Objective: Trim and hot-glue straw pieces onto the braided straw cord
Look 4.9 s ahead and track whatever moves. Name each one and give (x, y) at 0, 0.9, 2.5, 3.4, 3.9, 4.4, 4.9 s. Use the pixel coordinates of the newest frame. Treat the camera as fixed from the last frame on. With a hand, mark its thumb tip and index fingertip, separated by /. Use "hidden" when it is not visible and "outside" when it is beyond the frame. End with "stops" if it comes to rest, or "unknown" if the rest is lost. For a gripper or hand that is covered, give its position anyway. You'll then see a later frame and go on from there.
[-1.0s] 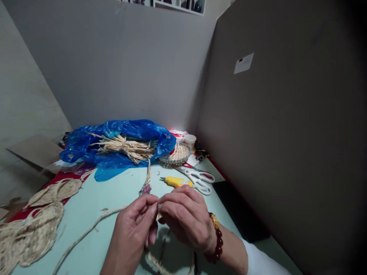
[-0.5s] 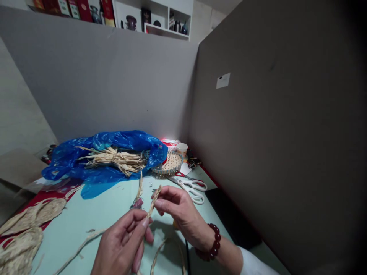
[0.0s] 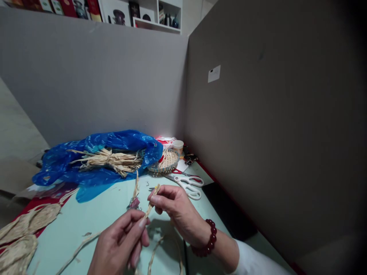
braided straw cord: (147, 215) (150, 218) (109, 211) (119, 205) stops
yellow hot glue gun: (173, 217) (173, 217) (169, 185) (165, 197) (162, 205) (164, 208) (164, 208)
left hand: (149, 215)/(148, 228) (156, 215)/(156, 227) (115, 201)/(119, 208) (119, 199)/(121, 207) (121, 199)/(122, 207) stops
right hand: (150, 198)/(150, 204) (156, 188)/(164, 195) (170, 193)/(169, 194) unknown

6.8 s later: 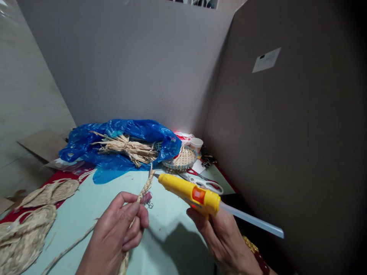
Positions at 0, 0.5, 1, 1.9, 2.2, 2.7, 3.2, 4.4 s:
braided straw cord: (139, 200) (140, 201) (137, 201) (138, 201) (140, 200) (141, 201) (128, 197) (154, 212)
yellow hot glue gun: (191, 195) (193, 193) (187, 202) (184, 208) (191, 198) (193, 191) (186, 192) (193, 213)
left hand: (142, 198)/(137, 205) (143, 202)/(139, 208) (141, 199)/(138, 206) (142, 198)/(139, 205) (144, 200)/(139, 207) (144, 201)/(138, 207) (136, 195)/(131, 203) (158, 208)/(152, 224)
right hand: (192, 209)/(189, 209) (193, 208)/(189, 207) (188, 217)/(192, 223) (190, 220)/(191, 229) (192, 210)/(194, 217) (194, 206)/(191, 208) (187, 188)/(180, 200) (172, 195)/(167, 197)

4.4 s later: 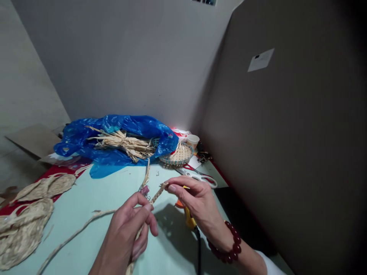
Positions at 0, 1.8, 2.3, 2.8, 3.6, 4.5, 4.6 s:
braided straw cord: (152, 202) (155, 206) (161, 209) (163, 211) (161, 212) (161, 212) (157, 218)
right hand: (169, 186)/(164, 188) (169, 215)/(154, 210) (163, 205)/(159, 209) (166, 202)/(164, 208) (162, 203)/(162, 210) (165, 200)/(166, 206) (165, 201)/(166, 206)

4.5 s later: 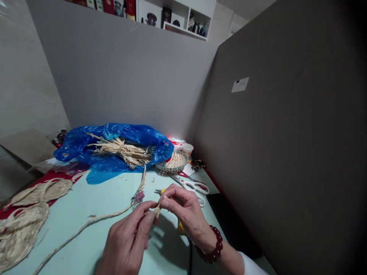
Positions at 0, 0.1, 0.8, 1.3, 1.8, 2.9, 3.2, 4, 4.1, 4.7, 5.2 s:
braided straw cord: (156, 211) (153, 216) (153, 222) (151, 227) (150, 224) (157, 214) (154, 222) (146, 231) (146, 233) (153, 224) (156, 217)
left hand: (152, 213)/(158, 208) (158, 217)/(161, 212) (142, 195)/(138, 193) (154, 205)/(153, 213) (158, 205)/(157, 211) (154, 220)/(159, 219) (154, 203)/(161, 207) (155, 209)/(155, 219) (155, 211)/(156, 216) (155, 214)/(160, 211) (155, 218)/(159, 223)
right hand: (160, 200)/(161, 206) (160, 200)/(161, 205) (169, 189)/(168, 195) (161, 197)/(164, 203) (155, 210)/(157, 204) (158, 205)/(163, 211) (162, 200)/(165, 204) (156, 205)/(161, 209) (157, 204)/(161, 209) (156, 201)/(160, 207) (155, 205)/(161, 210)

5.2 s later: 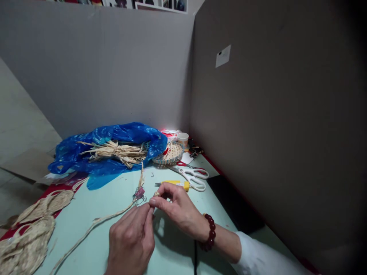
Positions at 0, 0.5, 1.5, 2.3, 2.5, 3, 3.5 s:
braided straw cord: (154, 211) (147, 227) (145, 203) (143, 217) (143, 217) (143, 220) (129, 210)
yellow hot glue gun: (180, 186) (180, 186) (180, 186) (180, 186) (180, 186) (180, 186) (173, 189)
left hand: (153, 211)/(158, 216) (155, 201)/(156, 216) (138, 214)/(146, 210) (149, 203)/(152, 200) (150, 205)/(152, 214) (150, 201)/(153, 210) (136, 192)/(139, 201)
right hand: (150, 200)/(157, 203) (152, 197)/(156, 202) (147, 207)/(145, 195) (152, 197)/(153, 200) (151, 200)/(153, 205) (160, 181)/(155, 184) (176, 199)/(185, 197)

